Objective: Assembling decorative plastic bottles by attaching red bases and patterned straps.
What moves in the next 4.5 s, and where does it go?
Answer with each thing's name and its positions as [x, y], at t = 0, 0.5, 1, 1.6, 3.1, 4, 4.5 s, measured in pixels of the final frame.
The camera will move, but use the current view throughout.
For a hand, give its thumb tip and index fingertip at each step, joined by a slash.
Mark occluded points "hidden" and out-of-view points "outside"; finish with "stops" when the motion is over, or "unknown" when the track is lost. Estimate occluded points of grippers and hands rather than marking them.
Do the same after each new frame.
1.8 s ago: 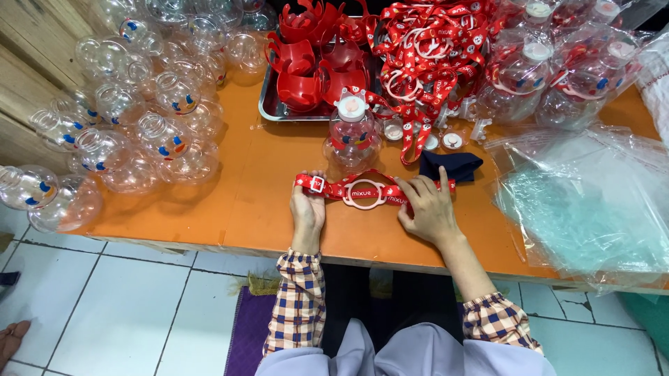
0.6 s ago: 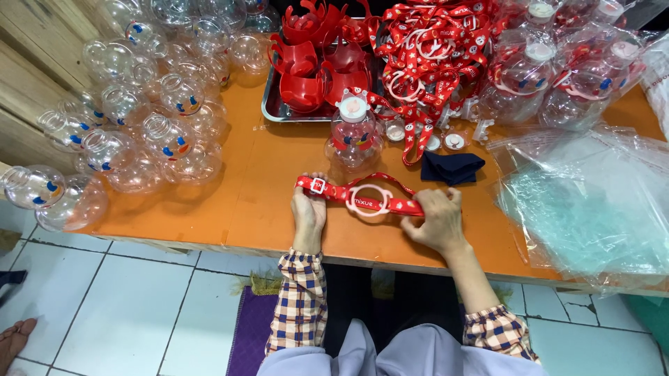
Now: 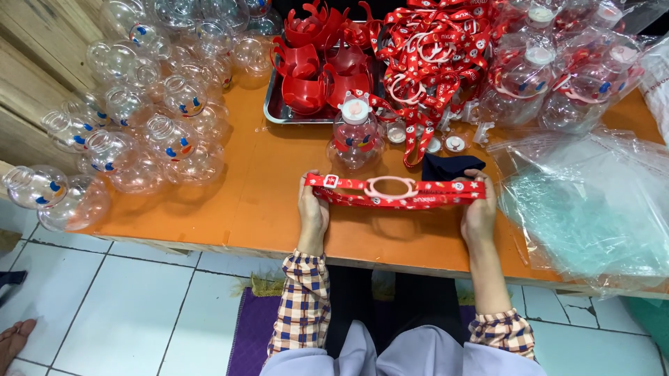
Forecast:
red patterned strap with pink ring: [391, 191] [397, 192] [412, 189] [409, 195] [407, 193] [400, 190] [399, 193]
left hand: [311, 179]/[314, 173] [315, 182]/[319, 173] [329, 181]/[328, 169] [339, 192]/[343, 178] [358, 189]/[354, 188] [356, 201]/[351, 195] [372, 200]/[360, 196]
right hand: [480, 183]/[469, 175] [475, 178]/[473, 176] [491, 181]/[490, 181] [473, 195]/[482, 176] [378, 193]/[382, 177] [381, 199]/[385, 183] [374, 203]/[379, 187]

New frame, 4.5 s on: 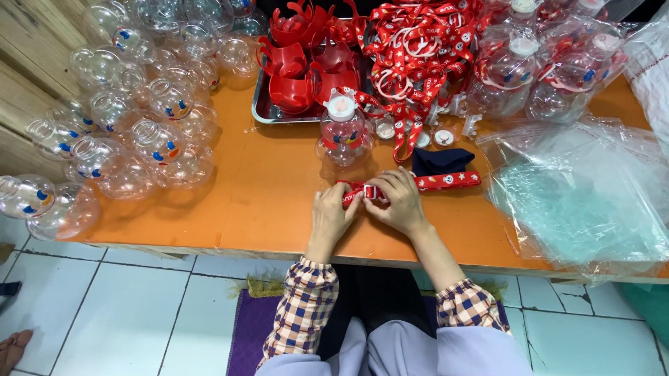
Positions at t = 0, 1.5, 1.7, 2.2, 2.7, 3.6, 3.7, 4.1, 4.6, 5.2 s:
red patterned strap with pink ring: [389, 188] [386, 186] [386, 186] [385, 185] [385, 189] [386, 190] [388, 188] [390, 185] [383, 186] [372, 183]
left hand: [362, 196]/[351, 193] [357, 194]/[352, 205] [358, 195]/[354, 204] [351, 191]/[349, 191] [350, 194]/[352, 197] [337, 192]/[342, 195] [338, 189]/[346, 190] [347, 181]/[342, 176] [317, 174]/[309, 171] [308, 172]/[313, 172]
right hand: [364, 200]/[368, 183] [363, 192]/[368, 185] [364, 194]/[371, 186] [373, 199]/[378, 166] [372, 199]/[376, 174] [388, 185]/[389, 164] [394, 181]/[395, 161] [399, 175]/[411, 162] [454, 161]/[448, 160] [443, 179]/[451, 163]

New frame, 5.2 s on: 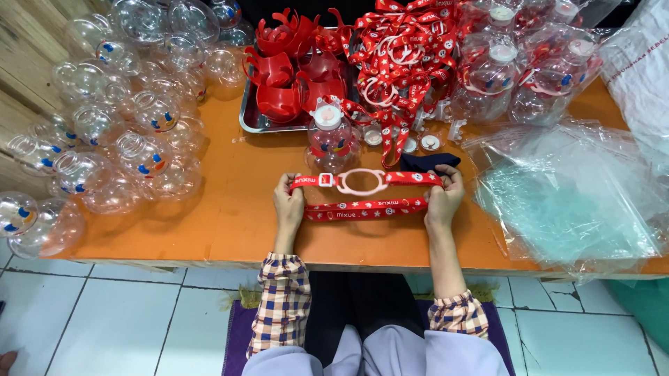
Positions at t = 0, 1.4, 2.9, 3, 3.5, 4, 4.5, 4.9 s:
red patterned strap with pink ring: [362, 190] [354, 195] [361, 193] [361, 193] [362, 195] [362, 195] [362, 206] [362, 200]
left hand: [298, 181]/[302, 180] [305, 208]/[298, 180] [369, 197]/[360, 194] [369, 197]/[361, 196] [370, 201]/[361, 200] [370, 201]/[359, 199] [378, 222]/[367, 184] [364, 217]/[357, 180]
right hand: [432, 185]/[438, 168] [419, 188]/[428, 170] [398, 192]/[401, 192] [399, 192]/[403, 192] [416, 186]/[421, 186] [408, 185]/[418, 177] [402, 186]/[397, 177] [432, 193]/[431, 180]

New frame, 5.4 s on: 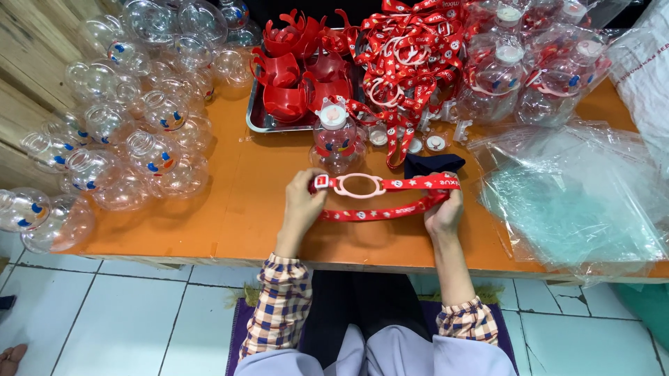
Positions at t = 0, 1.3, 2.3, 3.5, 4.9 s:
left hand: [324, 189]/[326, 175] [291, 182]/[291, 178] [294, 185]/[302, 184] [292, 187]/[299, 185] [309, 194]/[310, 175]
right hand: [450, 178]/[443, 178] [441, 185]/[441, 170] [439, 179]/[443, 174] [441, 183]/[439, 182] [435, 197]/[445, 169]

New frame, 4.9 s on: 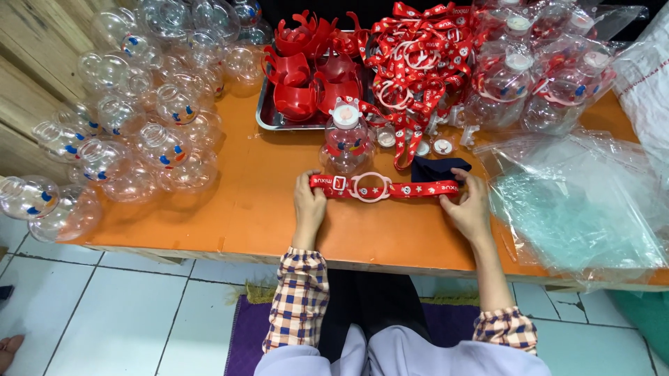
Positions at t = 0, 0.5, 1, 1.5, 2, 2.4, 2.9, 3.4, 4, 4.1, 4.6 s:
red patterned strap with pink ring: [371, 188] [369, 192] [369, 189] [357, 165] [376, 127] [402, 127] [400, 119] [392, 117] [394, 152] stops
clear snowman bottle with white cap and red collar: [347, 141] [346, 142] [395, 139] [404, 187] [386, 173] stops
left hand: [316, 193]/[318, 174] [366, 211]/[364, 195] [368, 205]/[368, 194] [353, 160]/[352, 157] [377, 114]/[373, 113] [397, 120]/[395, 116] [404, 126]/[402, 112] [395, 122]/[373, 123] [388, 141]/[387, 133] [387, 157]/[386, 133] [377, 161]/[373, 152]
right hand: [442, 200]/[452, 173] [329, 161]/[371, 120] [373, 157]/[407, 134] [392, 209]/[424, 179] [379, 196]/[411, 149] [408, 103]/[396, 115] [409, 103]/[403, 94] [402, 123]/[409, 103] [409, 149]/[401, 133] [403, 168]/[403, 136] [410, 162]/[413, 142]

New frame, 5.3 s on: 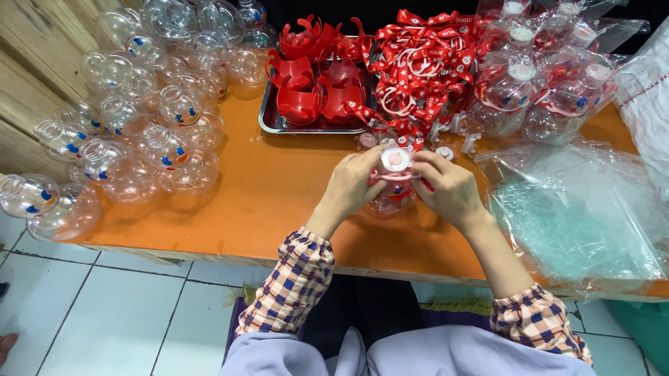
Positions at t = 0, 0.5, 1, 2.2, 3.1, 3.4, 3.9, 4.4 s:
left hand: [391, 182]/[382, 167] [374, 171]/[366, 158] [374, 163]/[369, 160] [374, 157]/[367, 166] [368, 155]/[369, 165] [371, 164]/[372, 176] [371, 167]/[373, 179] [362, 176]/[382, 153]
right hand: [413, 174]/[410, 171] [416, 170]/[418, 159] [408, 154]/[404, 153] [393, 151]/[394, 160] [395, 156]/[396, 164] [396, 156]/[396, 161] [404, 157]/[402, 163] [401, 159]/[401, 169]

